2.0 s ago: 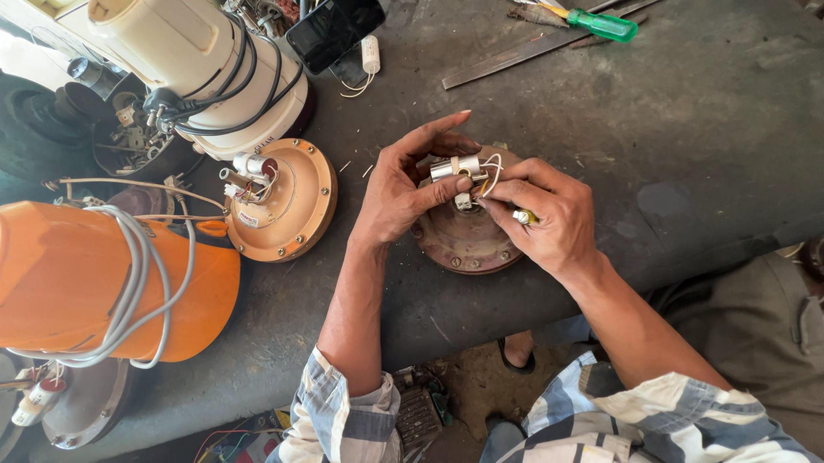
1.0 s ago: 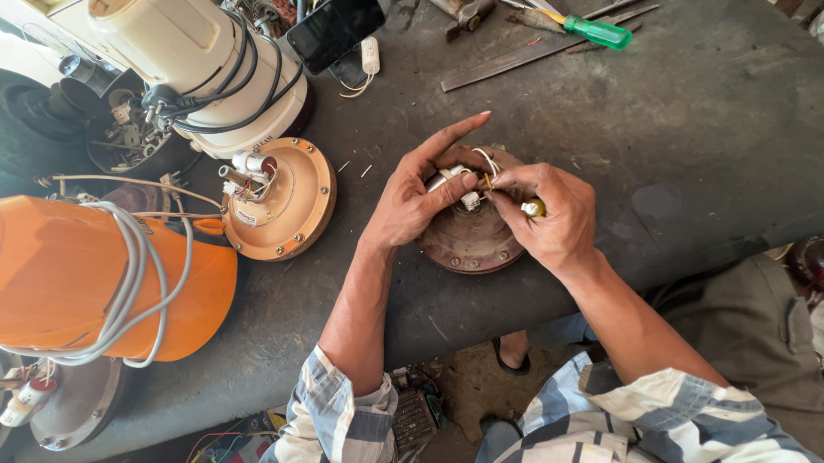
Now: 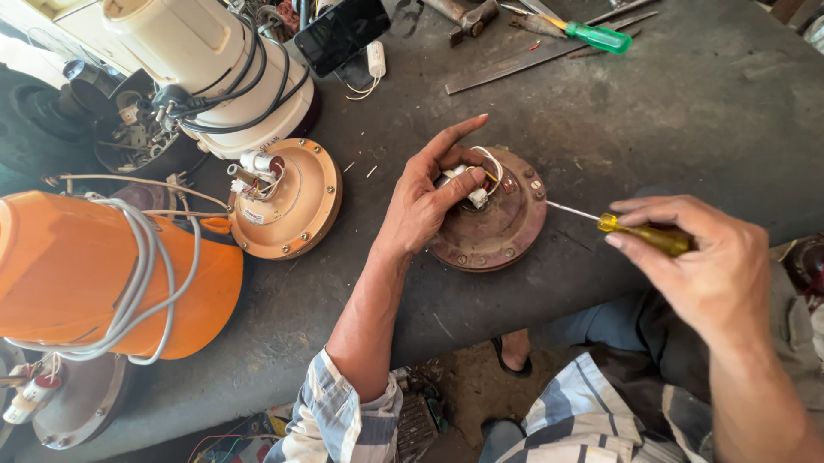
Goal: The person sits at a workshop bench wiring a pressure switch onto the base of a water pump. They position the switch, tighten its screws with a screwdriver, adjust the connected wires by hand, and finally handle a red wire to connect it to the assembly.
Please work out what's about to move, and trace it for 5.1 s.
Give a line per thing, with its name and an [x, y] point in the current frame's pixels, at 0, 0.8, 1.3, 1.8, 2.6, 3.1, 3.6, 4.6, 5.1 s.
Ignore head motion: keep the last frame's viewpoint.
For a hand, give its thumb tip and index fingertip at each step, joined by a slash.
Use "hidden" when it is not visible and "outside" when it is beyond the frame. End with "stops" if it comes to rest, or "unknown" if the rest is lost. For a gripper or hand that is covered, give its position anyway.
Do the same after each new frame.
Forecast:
yellow-handled screwdriver: [621, 226] [546, 226] [547, 223] [543, 220] [539, 219] [530, 216] [526, 215] [527, 209] [515, 203]
left hand: [486, 176]/[483, 117] [487, 171]/[484, 113] [489, 170]/[484, 113] [486, 170]/[479, 110] [486, 171]/[475, 104] [485, 172]/[473, 107] [487, 171]/[472, 105] stops
right hand: [618, 238]/[627, 217] [547, 233]/[542, 206] [549, 228]/[544, 203] [529, 227]/[539, 206] [525, 226]/[532, 208] [523, 221]/[530, 207] [523, 220]/[529, 207] stops

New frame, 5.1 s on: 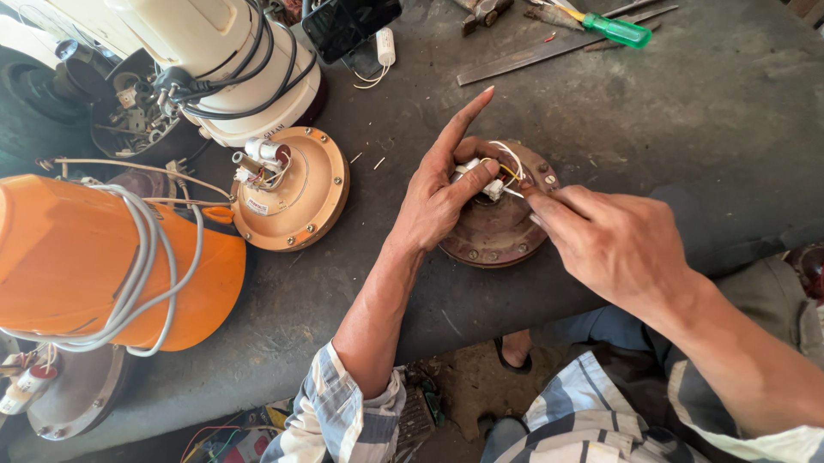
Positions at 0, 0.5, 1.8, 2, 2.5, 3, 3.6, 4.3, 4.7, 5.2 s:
yellow-handled screwdriver: [528, 199] [530, 200] [645, 177] stops
left hand: [501, 168]/[484, 91] [503, 166]/[487, 90] [492, 177]/[487, 102] [493, 179]/[487, 101] [492, 181]/[485, 101] [497, 178]/[485, 100] [491, 177]/[487, 103] [494, 178]/[480, 103] [489, 171]/[473, 99] [480, 173]/[479, 111]
right hand: [539, 219]/[535, 200] [536, 217]/[532, 198] [515, 185]/[518, 181] [529, 179]/[540, 171] [528, 182]/[541, 176] [541, 166]/[538, 152] [518, 192]/[510, 177] [513, 202]/[513, 184] [495, 200]/[499, 184] [500, 193]/[503, 175]

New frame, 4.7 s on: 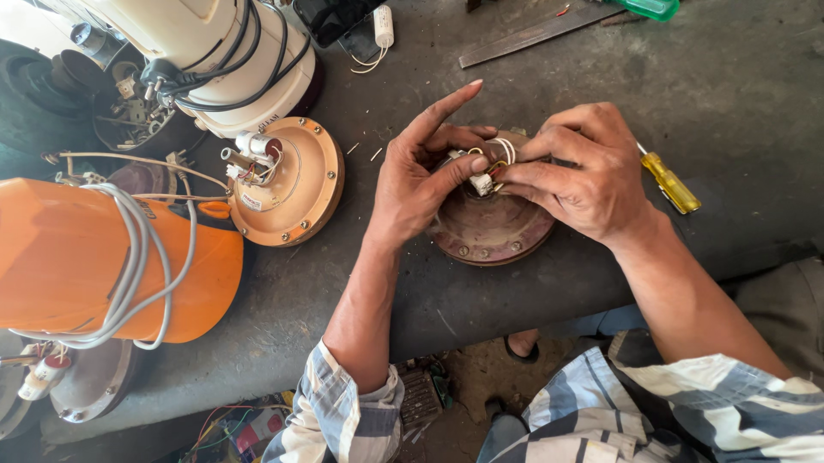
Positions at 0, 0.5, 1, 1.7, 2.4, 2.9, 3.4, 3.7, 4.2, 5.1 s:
round reddish-brown pump base with wired switch: [493, 201] [488, 201] [494, 203] [500, 207] [486, 204] [480, 202] [476, 203] [476, 203] [478, 203] [490, 201]
left hand: [491, 163]/[475, 84] [481, 165]/[481, 97] [505, 216]/[504, 112] [508, 169]/[523, 123] [489, 212]/[490, 102] [479, 216]/[483, 110] [471, 220]/[478, 111] [473, 219]/[477, 109] [473, 220]/[478, 110] [489, 216]/[495, 115]
right hand: [498, 191]/[503, 175] [505, 184]/[508, 164] [508, 192]/[509, 169] [507, 179]/[515, 160] [497, 195]/[502, 182] [490, 196]/[495, 184] [485, 199]/[490, 189] [484, 199]/[489, 191] [477, 196]/[486, 187] [530, 168]/[540, 158]

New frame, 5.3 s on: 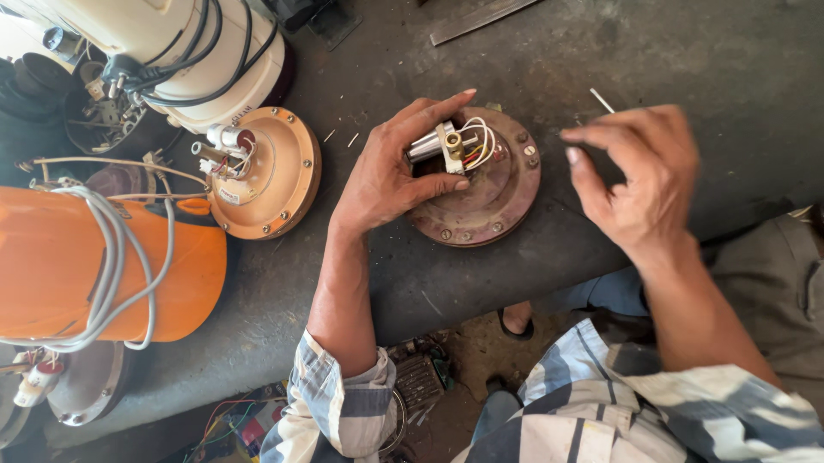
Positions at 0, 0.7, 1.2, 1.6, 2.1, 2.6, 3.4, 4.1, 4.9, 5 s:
yellow-handled screwdriver: [608, 105] [567, 195] [543, 203] [539, 207] [532, 211] [538, 210] [536, 199] [581, 166] [618, 140] [618, 140]
left hand: [471, 196]/[471, 92] [479, 170]/[464, 69] [476, 177]/[464, 65] [478, 174]/[464, 65] [477, 172]/[463, 63] [474, 172]/[462, 63] [474, 173]/[461, 64] [477, 172]/[463, 64] [478, 190]/[461, 72] [477, 191]/[459, 73]
right hand: [570, 145]/[575, 138] [583, 207]/[578, 183] [550, 210]/[556, 185] [545, 217]/[548, 195] [522, 226]/[525, 205] [531, 221]/[538, 200] [529, 208]/[541, 201] [576, 173]/[586, 168] [485, 162]/[488, 148] [484, 164]/[487, 150]

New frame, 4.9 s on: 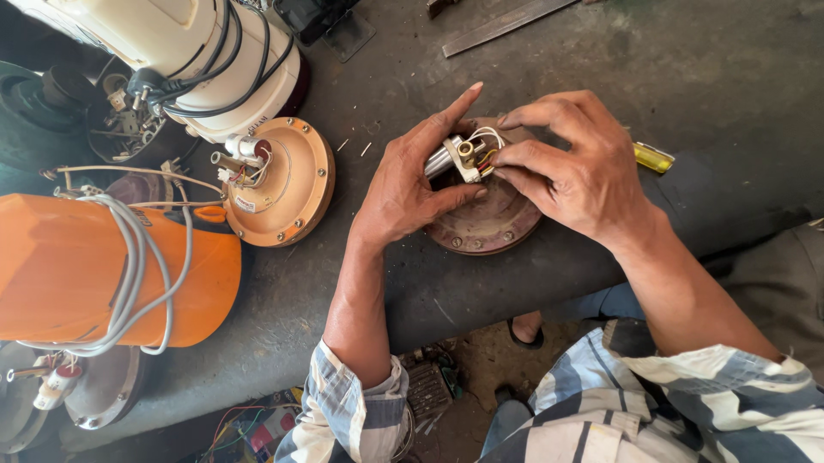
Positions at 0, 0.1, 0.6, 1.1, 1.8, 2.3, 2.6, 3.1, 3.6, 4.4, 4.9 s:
yellow-handled screwdriver: [644, 154] [644, 154] [644, 154] [644, 154] [644, 154] [644, 154] [644, 154] [644, 154] [644, 154] [613, 152] [587, 194]
left hand: [489, 199]/[473, 83] [488, 200]/[472, 84] [488, 204]/[471, 87] [487, 205]/[473, 89] [484, 203]/[472, 90] [490, 198]/[469, 82] [497, 204]/[484, 92] [483, 153]/[499, 88] [478, 151]/[487, 79] [481, 148]/[480, 81] [480, 143]/[469, 79]
right hand: [496, 171]/[499, 157] [496, 173]/[498, 159] [489, 176]/[502, 162] [484, 173]/[498, 164] [482, 176]/[490, 160] [485, 166]/[487, 155] [490, 170]/[492, 156] [486, 169]/[488, 158] [485, 165]/[486, 159] [609, 152]/[602, 136] [570, 195]/[568, 169]

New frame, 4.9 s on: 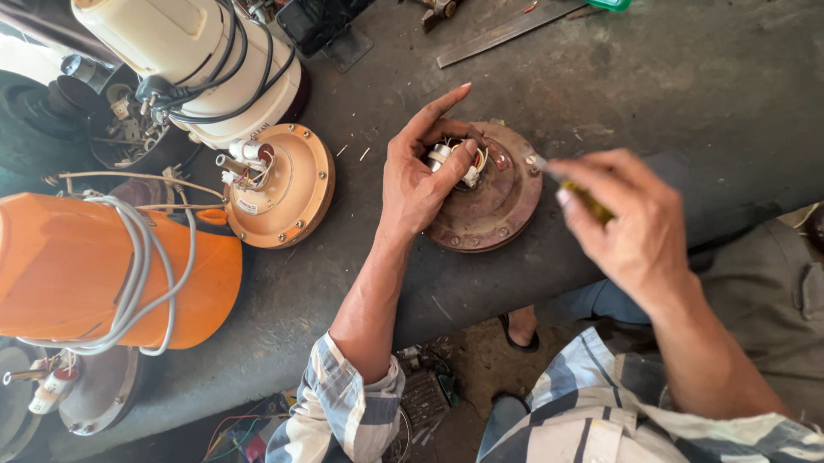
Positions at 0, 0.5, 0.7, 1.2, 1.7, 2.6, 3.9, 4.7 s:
yellow-handled screwdriver: [575, 190] [532, 209] [532, 210] [532, 209] [530, 205] [518, 195] [503, 189] [493, 180]
right hand: [560, 198]/[558, 172] [527, 215]/[521, 192] [528, 215]/[521, 192] [528, 214]/[523, 191] [516, 214]/[522, 189] [514, 208]/[523, 190] [507, 215]/[514, 193] [525, 207]/[510, 181]

